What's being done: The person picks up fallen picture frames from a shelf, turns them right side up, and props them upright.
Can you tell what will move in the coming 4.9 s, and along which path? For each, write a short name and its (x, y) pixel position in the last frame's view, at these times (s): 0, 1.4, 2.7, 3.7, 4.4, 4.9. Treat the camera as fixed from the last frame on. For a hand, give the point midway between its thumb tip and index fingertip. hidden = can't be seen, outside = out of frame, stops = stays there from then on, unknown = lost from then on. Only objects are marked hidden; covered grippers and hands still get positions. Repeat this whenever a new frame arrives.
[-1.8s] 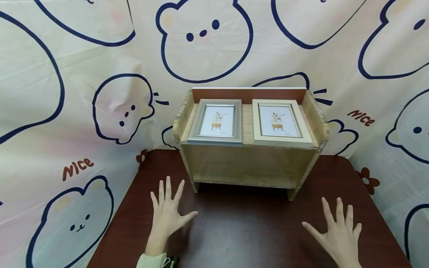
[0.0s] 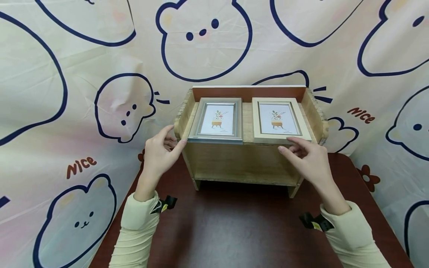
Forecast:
silver picture frame: (217, 119) (217, 119) (218, 119) (220, 109) (219, 106) (218, 101)
left hand: (176, 133) (190, 115) (196, 113) (191, 109) stops
right hand: (279, 144) (237, 112) (235, 123) (238, 109) (238, 106) (237, 102)

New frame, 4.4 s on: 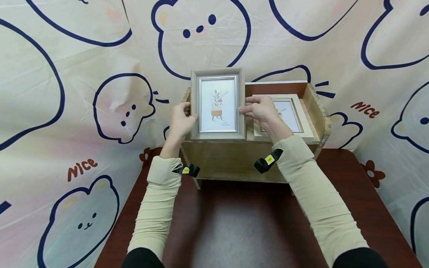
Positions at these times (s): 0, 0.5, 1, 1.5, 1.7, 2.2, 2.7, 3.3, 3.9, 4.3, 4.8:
silver picture frame: (218, 104) (217, 100) (215, 95) stops
right hand: (237, 104) (236, 100) (235, 98) (235, 94) (236, 79) (235, 58) (234, 55) (236, 52) (233, 54) (232, 55) (224, 54)

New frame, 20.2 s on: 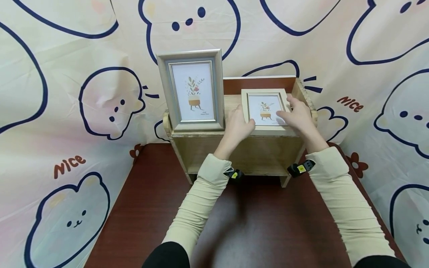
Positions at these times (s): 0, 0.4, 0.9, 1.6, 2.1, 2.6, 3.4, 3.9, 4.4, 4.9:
cream picture frame: (266, 109) (266, 109) (266, 106) (267, 101) (267, 100) (269, 98) (270, 97) (270, 95) (271, 91) (273, 89)
left hand: (245, 114) (243, 113) (241, 110) (240, 108) (240, 109) (240, 109) (241, 109) (241, 109) (241, 106) (242, 105)
right hand: (279, 103) (281, 106) (283, 102) (284, 93) (287, 91) (289, 89) (290, 85) (291, 64) (294, 60) (297, 58)

